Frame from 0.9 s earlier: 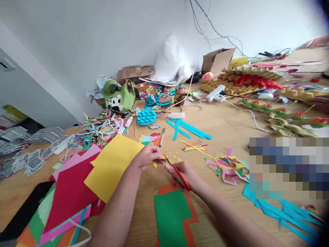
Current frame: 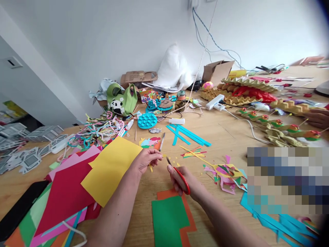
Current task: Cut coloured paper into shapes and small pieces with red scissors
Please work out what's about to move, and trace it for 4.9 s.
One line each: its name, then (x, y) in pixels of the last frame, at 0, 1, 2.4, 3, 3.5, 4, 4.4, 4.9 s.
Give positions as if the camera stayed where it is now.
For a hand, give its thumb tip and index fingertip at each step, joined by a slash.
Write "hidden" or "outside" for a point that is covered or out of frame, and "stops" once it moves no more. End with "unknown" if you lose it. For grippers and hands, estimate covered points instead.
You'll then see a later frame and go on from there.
thin yellow paper strip: (153, 163) (159, 161) (169, 159) stops
left hand: (164, 156)/(162, 156) (171, 153)/(168, 154) (173, 156)/(173, 157) stops
right hand: (165, 166)/(174, 183) (171, 159)/(173, 176) (167, 163)/(174, 176) stops

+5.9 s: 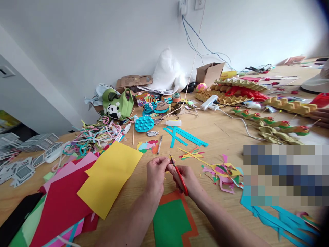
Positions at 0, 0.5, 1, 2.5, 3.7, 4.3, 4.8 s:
thin yellow paper strip: (168, 161) (169, 160) (164, 159) (152, 169) stops
left hand: (171, 160)/(171, 161) (171, 160)/(171, 163) (167, 160)/(165, 162) (164, 161)/(161, 161) stops
right hand: (166, 166)/(175, 179) (167, 163)/(176, 178) (168, 162)/(175, 183) (163, 168)/(171, 187) (161, 172)/(172, 185) stops

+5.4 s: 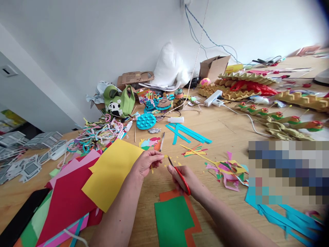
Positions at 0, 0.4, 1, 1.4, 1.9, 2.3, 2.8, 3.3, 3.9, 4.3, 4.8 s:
thin yellow paper strip: (154, 165) (168, 158) (170, 158) (171, 157) (171, 157) (171, 157) (169, 160) (155, 165) (153, 167) stops
left hand: (165, 157)/(163, 157) (173, 155)/(171, 156) (173, 156)/(173, 158) (174, 157)/(173, 159) (173, 157)/(173, 158) (173, 156)/(172, 158) (172, 156)/(171, 159) (168, 157)/(165, 158) (167, 160)/(164, 160) stops
right hand: (165, 166)/(175, 182) (168, 163)/(174, 178) (169, 162)/(175, 178) (168, 162)/(176, 177) (168, 162)/(176, 177) (169, 161)/(177, 177) (169, 160)/(177, 177) (165, 165)/(173, 182) (164, 168)/(175, 185) (164, 169)/(175, 185) (163, 171)/(176, 185)

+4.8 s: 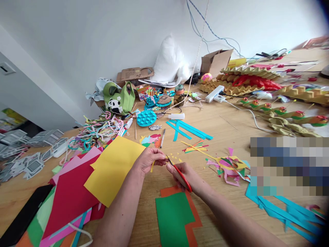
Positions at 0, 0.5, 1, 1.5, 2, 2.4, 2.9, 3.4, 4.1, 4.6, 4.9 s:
thin yellow paper strip: (153, 163) (153, 163) (153, 164) (153, 162) (154, 162) (169, 154) (172, 153) stops
left hand: (168, 157)/(165, 157) (168, 158)/(165, 158) (168, 158)/(165, 158) (166, 156)/(164, 157) (167, 154)/(165, 155) (173, 151)/(172, 153) (173, 153)/(172, 154) stops
right hand: (164, 167)/(177, 181) (164, 166)/(177, 182) (164, 167)/(178, 181) (164, 166)/(178, 180) (165, 163)/(176, 178) (168, 159)/(176, 174) stops

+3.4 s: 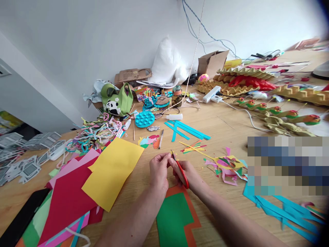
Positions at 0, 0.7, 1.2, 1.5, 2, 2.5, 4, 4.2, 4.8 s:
thin yellow paper strip: (170, 154) (170, 154) (170, 154) (170, 154) (170, 154) (170, 155) (163, 159) stops
left hand: (171, 155)/(171, 155) (171, 155)/(171, 156) (171, 155)/(171, 156) (171, 155)/(171, 156) (171, 154)/(171, 156) (171, 155)/(170, 157) (164, 159)/(162, 157) stops
right hand: (167, 159)/(174, 174) (166, 159)/(175, 174) (167, 159)/(174, 174) (166, 159)/(175, 174) (167, 159)/(176, 174) (168, 158)/(177, 174) (163, 168)/(175, 182) stops

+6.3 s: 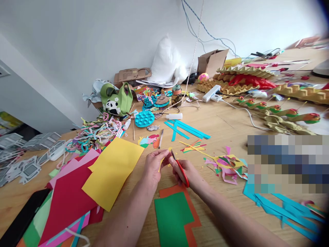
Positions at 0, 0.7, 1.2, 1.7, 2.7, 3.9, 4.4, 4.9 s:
left hand: (171, 151)/(169, 151) (172, 154)/(171, 155) (172, 154)/(171, 155) (172, 153)/(171, 154) (170, 153)/(168, 155) (166, 158)/(164, 158) stops
right hand: (167, 158)/(174, 173) (167, 158)/(174, 172) (166, 158)/(175, 173) (167, 158)/(176, 173) (167, 159)/(178, 173) (163, 167)/(175, 180) stops

